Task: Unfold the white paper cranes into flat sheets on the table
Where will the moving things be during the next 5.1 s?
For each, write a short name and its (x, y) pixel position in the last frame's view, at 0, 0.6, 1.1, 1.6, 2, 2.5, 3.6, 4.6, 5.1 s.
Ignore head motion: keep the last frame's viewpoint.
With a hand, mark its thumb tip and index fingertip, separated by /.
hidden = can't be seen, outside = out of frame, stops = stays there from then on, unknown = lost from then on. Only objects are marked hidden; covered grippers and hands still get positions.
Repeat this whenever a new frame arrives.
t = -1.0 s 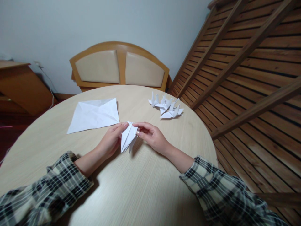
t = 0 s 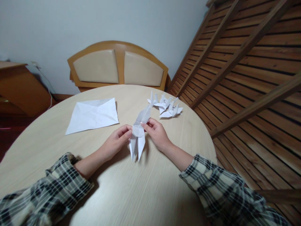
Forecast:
white paper crane: (138, 131) (140, 135) (132, 126) (135, 129) (133, 131) (134, 127) (135, 130) (131, 130) (133, 128)
left hand: (133, 131)/(135, 134) (134, 135)/(135, 133) (129, 129)/(130, 130) (132, 130)/(131, 123) (131, 129)/(127, 125) (134, 131)/(130, 129) (135, 132)/(134, 122) (126, 127)/(131, 123) (131, 131)/(132, 120)
right hand: (140, 123)/(142, 124) (139, 124)/(137, 125) (134, 131)/(131, 132) (133, 131)/(139, 136) (138, 126)/(137, 130) (136, 129)/(137, 127) (140, 126)/(137, 119) (138, 134)/(133, 128) (138, 128)/(145, 122)

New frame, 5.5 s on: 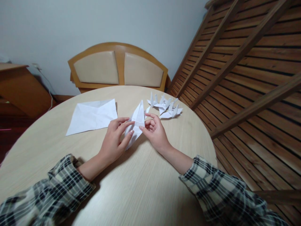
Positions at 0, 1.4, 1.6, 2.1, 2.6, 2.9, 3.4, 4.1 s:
white paper crane: (136, 124) (132, 130) (132, 130) (133, 138) (134, 141) (135, 140) (133, 130) (135, 125)
left hand: (132, 131)/(134, 123) (131, 129)/(131, 127) (135, 135)/(134, 128) (136, 142)/(137, 135) (136, 143)/(139, 138) (137, 146)/(141, 136) (125, 124)/(116, 111) (132, 128)/(129, 128)
right hand: (139, 127)/(145, 115) (136, 138)/(135, 138) (139, 132)/(135, 130) (140, 133)/(136, 131) (137, 139)/(136, 134) (139, 131)/(139, 132) (139, 129)/(142, 124) (140, 126)/(144, 127)

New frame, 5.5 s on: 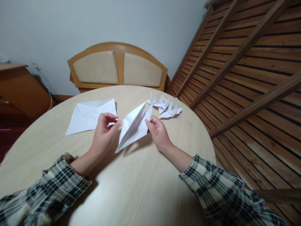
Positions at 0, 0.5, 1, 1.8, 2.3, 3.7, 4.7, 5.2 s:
white paper crane: (134, 126) (138, 124) (131, 116) (128, 121) (133, 133) (116, 134) (122, 134) (113, 117)
left hand: (122, 122)/(117, 119) (130, 129)/(125, 137) (125, 128)/(126, 131) (109, 124)/(111, 121) (114, 133)/(105, 130) (107, 116)/(106, 122) (111, 116)/(111, 119) (89, 107)/(90, 114)
right hand: (145, 121)/(148, 126) (146, 118)/(150, 120) (136, 134)/(139, 112) (159, 124)/(150, 121) (155, 120)/(153, 123) (148, 127)/(146, 129) (152, 125)/(149, 125) (159, 115)/(159, 115)

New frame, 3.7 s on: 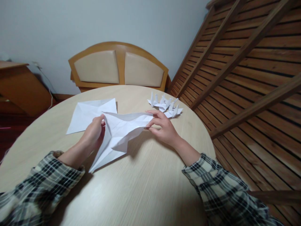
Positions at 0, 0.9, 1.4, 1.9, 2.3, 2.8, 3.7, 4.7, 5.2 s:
white paper crane: (118, 133) (124, 133) (114, 116) (96, 115) stops
white paper crane: (172, 112) (172, 112) (172, 112) (173, 112) (148, 129) (137, 141) (141, 131) (139, 121) (132, 123)
left hand: (108, 116)/(107, 122) (112, 116)/(112, 118) (91, 106)/(92, 113) unknown
right hand: (149, 127)/(147, 129) (153, 125)/(150, 125) (159, 115)/(160, 115) (175, 110)/(175, 112) (147, 120)/(150, 126) (136, 134)/(136, 138) (144, 122)/(145, 127) (148, 123)/(145, 123) (142, 129)/(140, 130)

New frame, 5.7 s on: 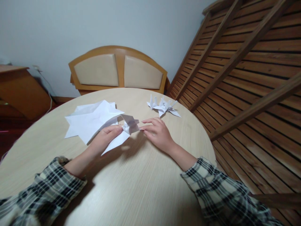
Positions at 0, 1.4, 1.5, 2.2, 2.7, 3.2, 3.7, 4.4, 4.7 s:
white paper crane: (126, 129) (133, 118) (134, 119) (140, 122) (133, 131) stops
right hand: (143, 131)/(140, 129) (150, 129)/(139, 132) (159, 119)/(141, 132) (144, 128)/(141, 120) (139, 135)/(132, 128) (139, 136)/(134, 131) (138, 135)/(142, 135) (139, 134)/(135, 124) (137, 138)/(132, 125)

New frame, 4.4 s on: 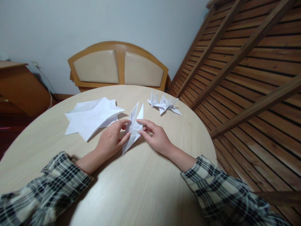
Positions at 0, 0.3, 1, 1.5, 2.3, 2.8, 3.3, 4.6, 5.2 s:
white paper crane: (134, 127) (134, 127) (133, 128) (132, 129) (135, 127) (122, 122) hidden (138, 134) (138, 138)
left hand: (129, 131)/(129, 123) (127, 130)/(129, 121) (124, 126)/(126, 126) (120, 128)/(125, 127) (124, 129)/(125, 123) (109, 120)/(111, 123) unknown
right hand: (140, 131)/(135, 121) (138, 135)/(132, 123) (138, 134)/(140, 116) (141, 128)/(142, 128) (132, 143)/(130, 144) (136, 136)/(134, 135) (152, 119)/(153, 127) (145, 125)/(145, 125) (144, 126)/(147, 129)

